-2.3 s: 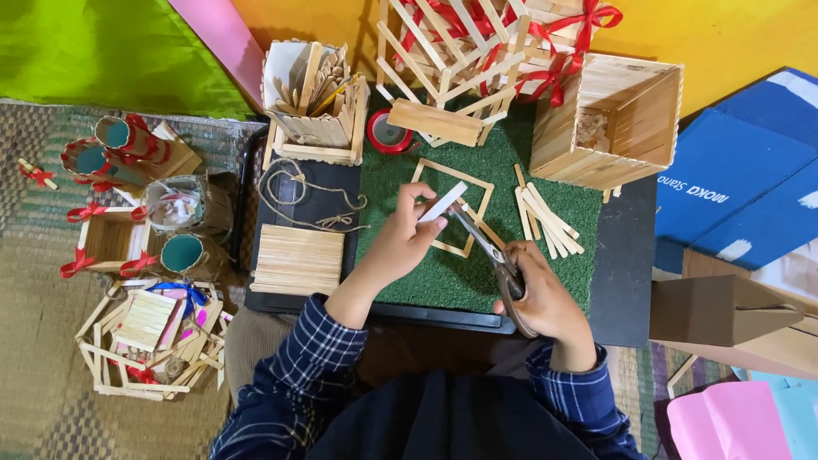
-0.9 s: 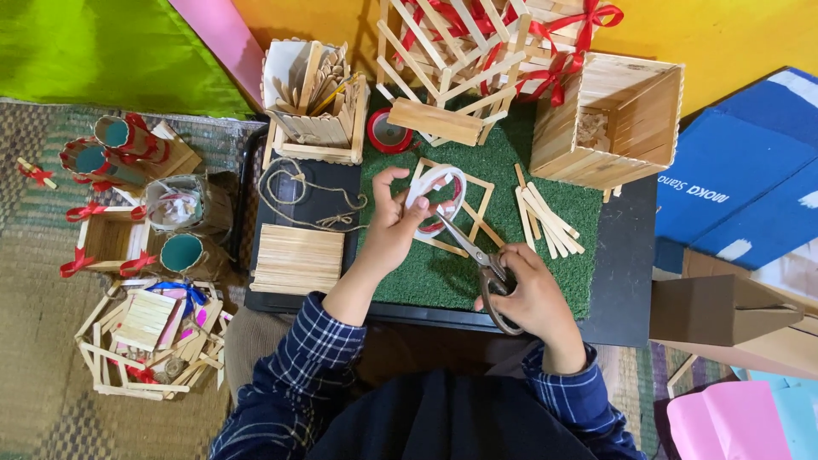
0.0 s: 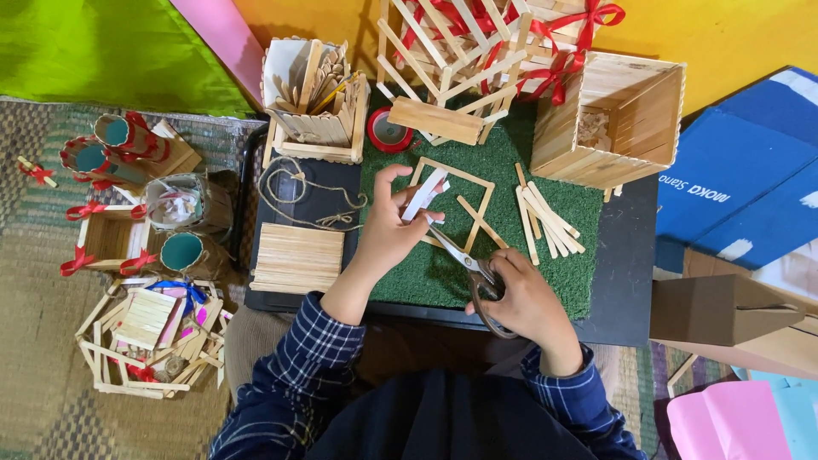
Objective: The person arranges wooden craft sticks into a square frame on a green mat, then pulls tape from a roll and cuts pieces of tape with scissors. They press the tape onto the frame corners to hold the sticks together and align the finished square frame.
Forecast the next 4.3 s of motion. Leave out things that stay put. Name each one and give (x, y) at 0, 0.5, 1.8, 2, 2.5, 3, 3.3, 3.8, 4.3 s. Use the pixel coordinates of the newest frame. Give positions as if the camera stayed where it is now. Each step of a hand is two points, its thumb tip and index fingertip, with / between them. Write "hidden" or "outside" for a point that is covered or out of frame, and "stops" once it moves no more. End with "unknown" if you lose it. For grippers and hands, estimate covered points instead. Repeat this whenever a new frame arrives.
metal scissors: (477, 272) (492, 269) (503, 262) (492, 267) (479, 268) (478, 269) (475, 270) (473, 274) (590, 257)
left hand: (421, 219)/(412, 172) (422, 197)/(411, 173) (434, 216)/(430, 188) (423, 201)/(405, 173) (425, 210)/(414, 175) (426, 214)/(415, 175) (424, 216)/(416, 178) (422, 215)/(412, 168) (413, 203)/(402, 162)
right hand: (471, 304)/(491, 276) (472, 321)/(498, 281) (480, 312)/(511, 278) (472, 303)/(505, 279) (472, 299)/(495, 274) (466, 303)/(493, 275) (463, 302)/(490, 274) (464, 317)/(489, 284) (573, 285)/(610, 274)

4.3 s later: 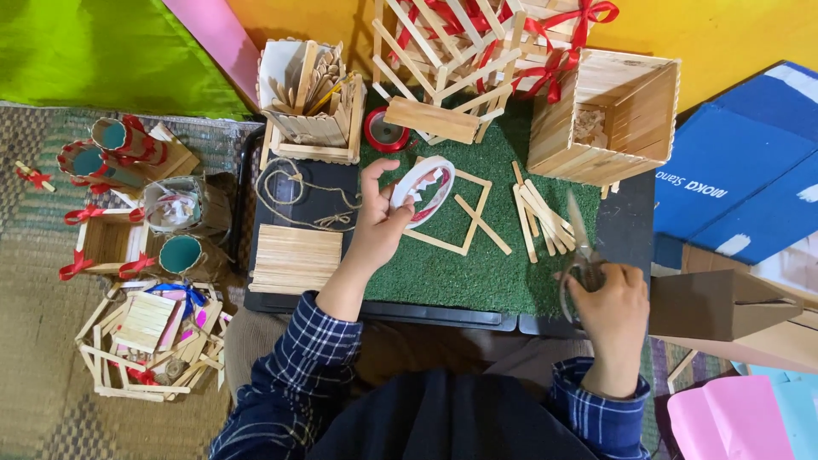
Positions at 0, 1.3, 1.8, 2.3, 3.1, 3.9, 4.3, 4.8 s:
white tape roll: (423, 192) (487, 244) (566, 225) (378, 202) (348, 200) stops
wooden craft stick: (483, 224) (483, 224) (483, 224) (483, 224) hidden (479, 216) (479, 217) (440, 216)
left hand: (409, 207)/(397, 166) (460, 249)/(461, 198) (381, 177)/(366, 151) (333, 183)/(319, 156) (430, 214)/(424, 167) (440, 216)/(437, 169) (430, 198)/(407, 156) (430, 205)/(448, 169)
right hand: (568, 286)/(603, 274) (510, 262)/(507, 246) (583, 249)/(589, 232) (402, 211)/(411, 190) (477, 207)/(469, 199) (483, 211)/(491, 196) (484, 230)/(494, 196) (452, 219)/(476, 181)

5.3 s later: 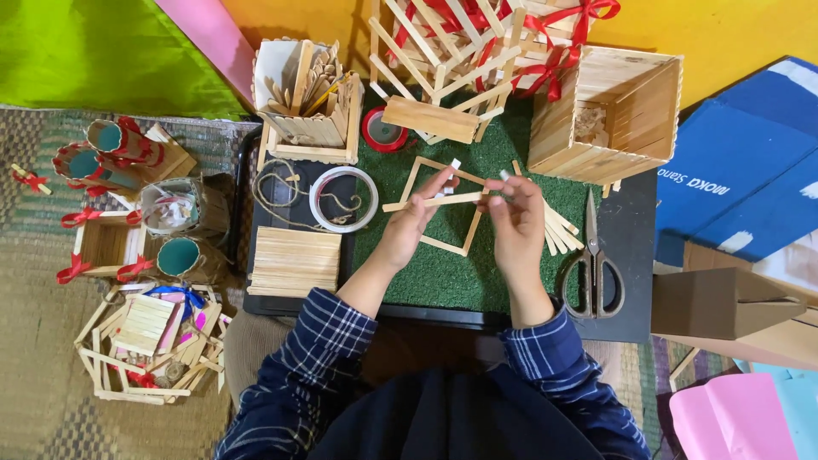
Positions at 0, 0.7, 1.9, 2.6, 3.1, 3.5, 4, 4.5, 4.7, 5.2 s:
wooden craft stick: (433, 201) (439, 205) (440, 204) (452, 217) (446, 215) (439, 207) (418, 199) (430, 210) (418, 198) (430, 228)
left hand: (415, 192)/(452, 165) (426, 202)/(461, 169) (427, 200)/(461, 169) (448, 222)/(481, 185) (439, 216)/(476, 180) (424, 201)/(462, 174) (396, 178)/(434, 158) (413, 192)/(456, 177) (397, 181)/(435, 158) (438, 213)/(439, 241)
right hand: (497, 196)/(508, 174) (488, 201)/(511, 188) (490, 203)/(490, 201) (496, 203)/(500, 206) (501, 200)/(521, 197) (488, 204)/(501, 194) (472, 200)/(470, 198) (462, 207)/(462, 210) (462, 209)/(463, 212) (485, 203)/(499, 174)

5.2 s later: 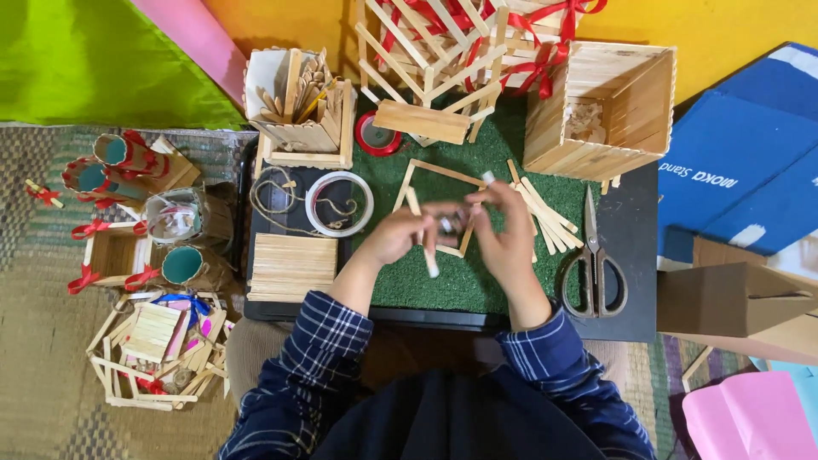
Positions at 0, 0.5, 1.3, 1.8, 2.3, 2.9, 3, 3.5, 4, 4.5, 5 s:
wooden craft stick: (423, 231) (427, 251) (415, 203) (422, 207) (424, 212) (426, 220) (426, 221) (422, 211) (420, 210) (417, 204) (411, 202)
left hand: (430, 217)/(432, 244) (450, 234)/(459, 265) (430, 199)/(445, 198) (438, 203)/(450, 203) (440, 207)/(453, 204) (446, 215)/(459, 208) (446, 218)/(459, 209) (435, 207)/(451, 204) (436, 206)/(453, 206) (432, 199)/(446, 201) (426, 196)/(441, 194)
right hand: (477, 205)/(489, 175) (462, 226)/(467, 187) (494, 196)/(491, 194) (472, 206)/(472, 207) (471, 206)/(471, 209) (470, 205)/(475, 210) (469, 206)/(476, 211) (479, 203)/(493, 197) (462, 207)/(464, 199) (459, 204)/(457, 188) (453, 208)/(450, 198)

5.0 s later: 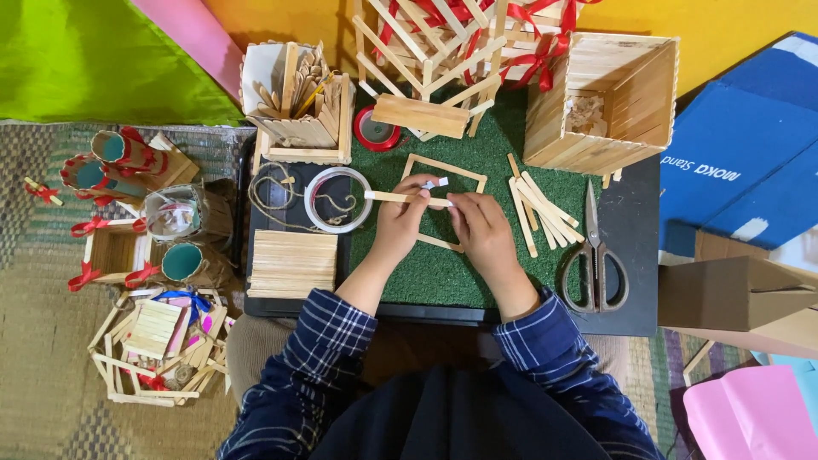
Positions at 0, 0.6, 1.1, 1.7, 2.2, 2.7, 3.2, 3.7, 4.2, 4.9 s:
wooden craft stick: (412, 199) (416, 204) (410, 198) (414, 202) (416, 202) (415, 196) (422, 197) (422, 196) (431, 185) (412, 187)
left hand: (426, 193)/(442, 191) (425, 190)/(441, 191) (424, 190)/(440, 191) (433, 196)/(445, 206) (437, 202)/(442, 213) (432, 199)/(433, 212) (440, 203)/(440, 209) (435, 203)/(433, 220) (445, 210)/(439, 213) (429, 196)/(439, 205)
right hand: (453, 205)/(451, 195) (466, 203)/(460, 191) (475, 198)/(468, 185) (458, 209)/(454, 207) (460, 213)/(453, 220) (454, 219)/(452, 226) (450, 232)/(447, 235) (451, 232)/(450, 236) (452, 224)/(456, 228) (463, 209)/(465, 213)

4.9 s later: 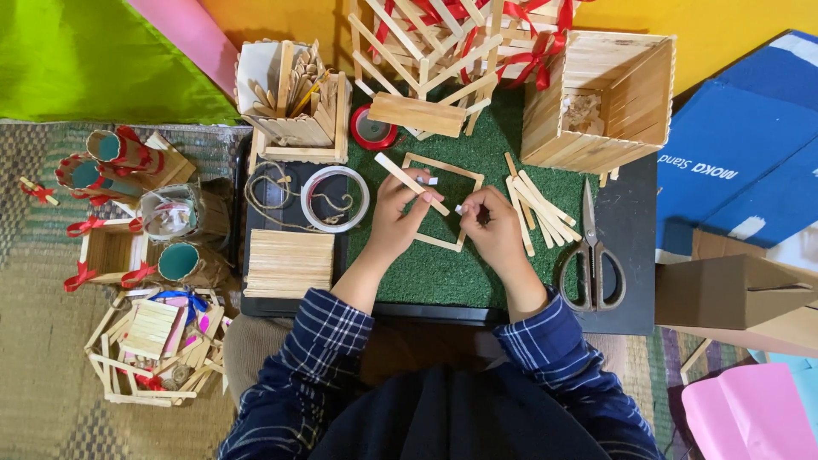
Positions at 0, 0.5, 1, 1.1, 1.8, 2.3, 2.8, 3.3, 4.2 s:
wooden craft stick: (413, 184) (408, 180) (428, 189) (438, 196) (442, 218) (411, 204) (422, 217) (428, 221) (437, 227)
left hand: (430, 193)/(440, 202) (429, 192)/(438, 200) (435, 212)/(431, 226) (439, 221)/(434, 233) (438, 209)/(452, 224) (436, 198)/(443, 208) (442, 199)/(437, 211) (445, 201)/(436, 212) (448, 205)/(441, 211)
right hand: (464, 207)/(466, 210) (596, 138)/(590, 140) (609, 124)/(599, 105) (533, 158)/(521, 140) (477, 183)/(477, 175) (458, 193)/(455, 188) (453, 198)/(451, 192) stops

